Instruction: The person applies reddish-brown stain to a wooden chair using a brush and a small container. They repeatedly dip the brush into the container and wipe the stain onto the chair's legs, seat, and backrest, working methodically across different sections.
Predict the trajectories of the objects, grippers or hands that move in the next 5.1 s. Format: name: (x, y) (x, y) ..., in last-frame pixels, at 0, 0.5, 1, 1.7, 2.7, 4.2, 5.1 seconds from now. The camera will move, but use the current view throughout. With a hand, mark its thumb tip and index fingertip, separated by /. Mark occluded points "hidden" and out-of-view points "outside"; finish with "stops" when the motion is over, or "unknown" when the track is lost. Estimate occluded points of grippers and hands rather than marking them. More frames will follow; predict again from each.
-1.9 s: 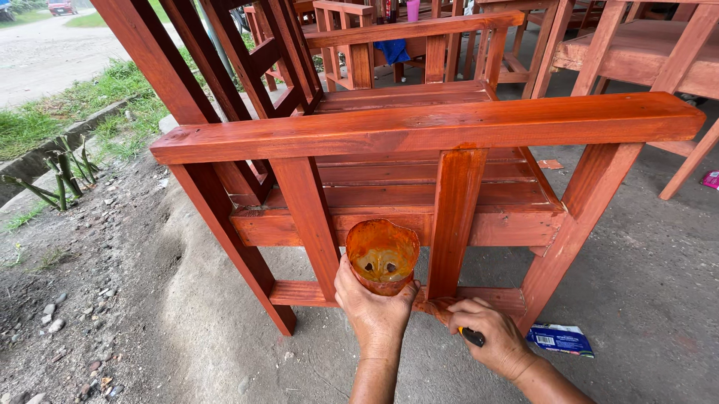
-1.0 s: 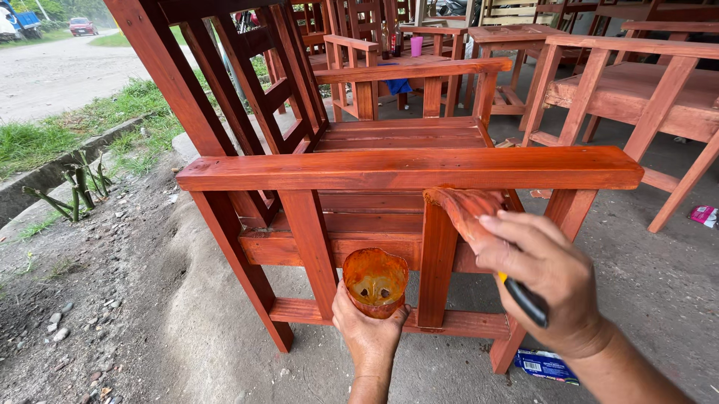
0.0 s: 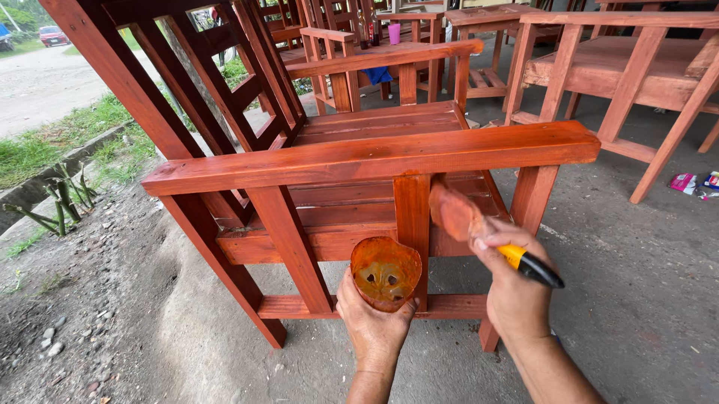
paintbrush with yellow and black handle: (485, 236) (482, 298) (496, 228) (482, 312) (489, 300) (469, 294) (472, 295)
right hand: (478, 244)/(488, 241) (480, 303)/(490, 301) (493, 237)/(504, 231) (481, 316)/(492, 314) (484, 300)/(488, 298) (467, 297)/(470, 295) (473, 315)/(468, 303)

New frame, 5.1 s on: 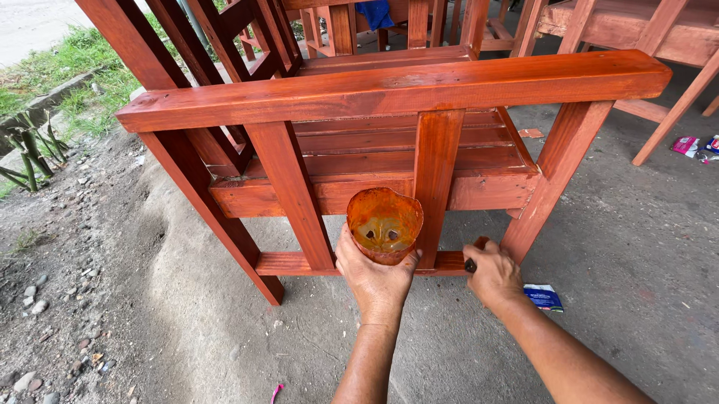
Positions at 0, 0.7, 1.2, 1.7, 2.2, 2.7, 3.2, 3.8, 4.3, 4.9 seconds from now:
orange-stained plastic cup: (384, 224) (371, 223) (361, 222) (303, 223) (325, 221) (353, 221) (367, 224) stops
paintbrush with yellow and black handle: (474, 256) (489, 266) (410, 295) (386, 291) (380, 301) (451, 299) (503, 298) (434, 285) (470, 304) (441, 280)
left hand: (422, 254)/(349, 221) (409, 250)/(336, 220) (397, 250)/(323, 221) (340, 246)/(263, 227) (362, 245)/(288, 224) (391, 247)/(316, 225) (404, 253)/(329, 227) (404, 255)/(332, 225) stops
right hand: (474, 276)/(470, 263) (482, 267)/(485, 265) (415, 316)/(411, 316) (381, 307)/(378, 310) (381, 319)/(379, 322) (461, 319)/(465, 322) (512, 318)/(507, 320) (440, 298)/(436, 296) (479, 320)/(467, 311) (447, 289)/(443, 287)

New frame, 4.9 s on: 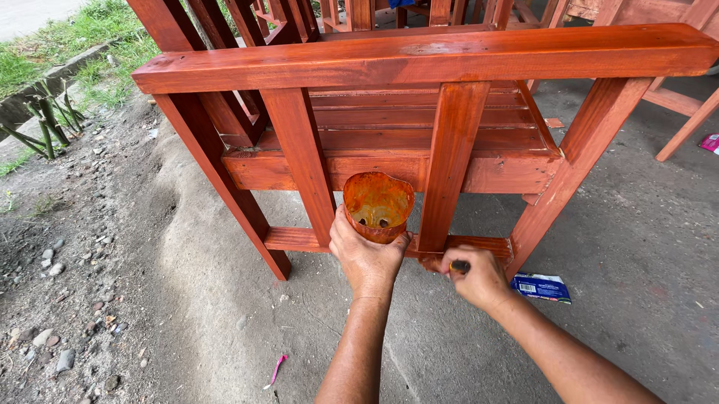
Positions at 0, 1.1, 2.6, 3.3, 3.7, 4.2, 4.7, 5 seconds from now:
paintbrush with yellow and black handle: (446, 265) (433, 273) (451, 286) (443, 303) (456, 291) (434, 291) (501, 275) (491, 249)
right hand: (452, 274)/(448, 272) (437, 290)/(432, 285) (451, 308)/(451, 308) (448, 322)/(444, 322) (459, 309)/(459, 310) (442, 303)/(436, 305) (496, 274)/(503, 271) (484, 240)/(494, 237)

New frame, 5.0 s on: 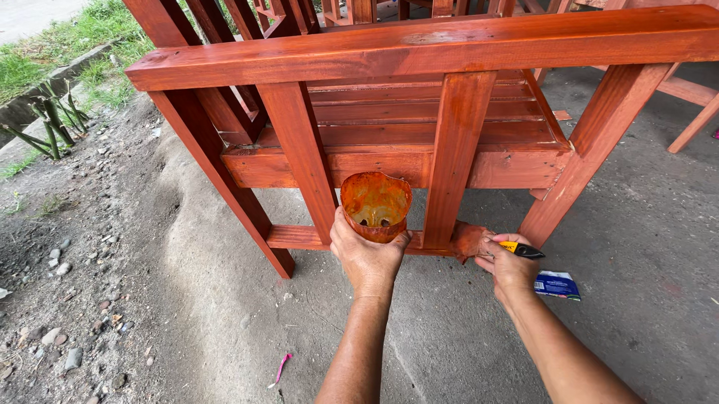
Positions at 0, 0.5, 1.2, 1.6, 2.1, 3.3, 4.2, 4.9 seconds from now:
orange-stained plastic cup: (376, 205) (363, 204) (340, 204) (342, 206) (322, 207) (245, 222) (244, 218) (283, 213)
paintbrush with yellow and black handle: (494, 246) (444, 277) (400, 231) (397, 254) (420, 233) (338, 278) (309, 246) (412, 281)
left hand: (412, 236)/(340, 206) (399, 234)/(325, 203) (379, 226)/(307, 198) (377, 229)/(303, 203) (362, 227)/(288, 207) (291, 226)/(208, 231) (280, 228)/(205, 235) (330, 229)/(250, 228)
right hand: (487, 236)/(497, 233) (436, 284)/(439, 279) (389, 235)/(391, 229) (403, 273)/(389, 250) (412, 243)/(415, 237) (350, 294)/(338, 291) (297, 282)/(280, 267) (420, 296)/(422, 299)

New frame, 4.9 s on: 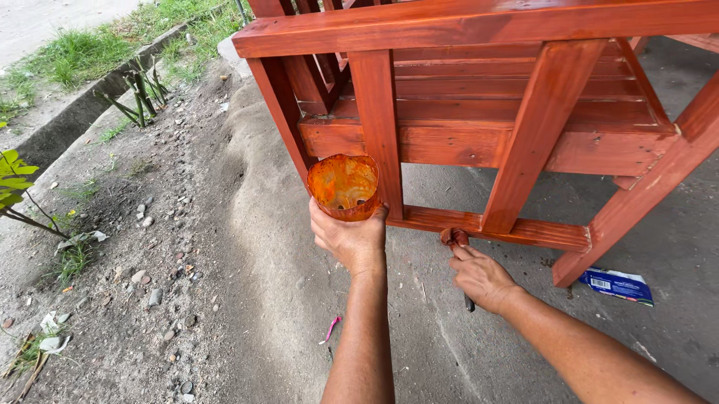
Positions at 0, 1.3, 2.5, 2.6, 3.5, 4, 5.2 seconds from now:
orange-stained plastic cup: (344, 187) (488, 233) (517, 252) (515, 252) (508, 232) (514, 217) (479, 198)
paintbrush with yellow and black handle: (461, 267) (629, 225) (537, 271) (539, 271) (617, 229) (614, 198) (630, 201)
left hand: (386, 206)/(313, 198) (510, 271)/(453, 214) (529, 282)/(496, 219) (529, 283)/(496, 218) (518, 263)/(469, 204) (534, 245)/(471, 193) (504, 225)/(437, 183)
right hand: (468, 283)/(469, 286) (624, 220)/(632, 217) (533, 287)/(534, 283) (533, 291)/(529, 283) (626, 263)/(598, 248) (596, 231)/(584, 230) (611, 201)/(625, 205)

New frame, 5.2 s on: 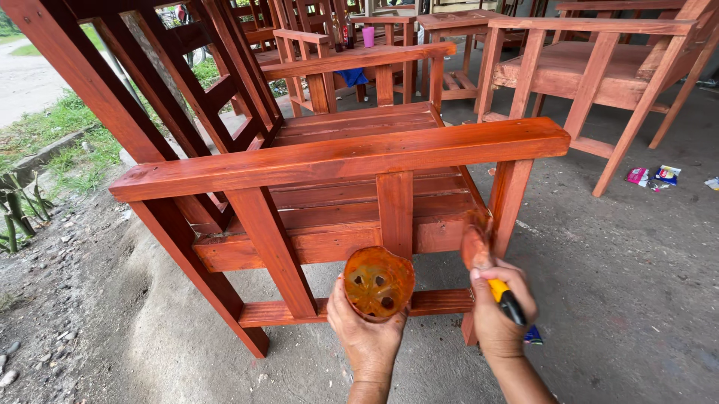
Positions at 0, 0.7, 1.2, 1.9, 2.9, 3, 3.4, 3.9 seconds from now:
orange-stained plastic cup: (379, 284) (376, 287) (367, 287) (375, 285) (409, 274) (414, 267) (398, 280) (390, 277)
paintbrush with yellow and black handle: (488, 269) (467, 268) (444, 290) (477, 284) (498, 258) (495, 262) (494, 265) (460, 282)
left hand: (405, 305)/(338, 277) (403, 309)/(338, 278) (396, 310)/(329, 281) (403, 308)/(338, 280) (436, 303)/(368, 266) (440, 295)/(371, 260) (434, 307)/(359, 273) (426, 303)/(350, 273)
right hand: (476, 271)/(485, 273) (459, 274)/(467, 273) (433, 296)/(440, 295) (461, 295)/(462, 290) (486, 258)/(491, 258) (479, 272)/(484, 269) (477, 276)/(484, 272) (445, 286)/(453, 284)

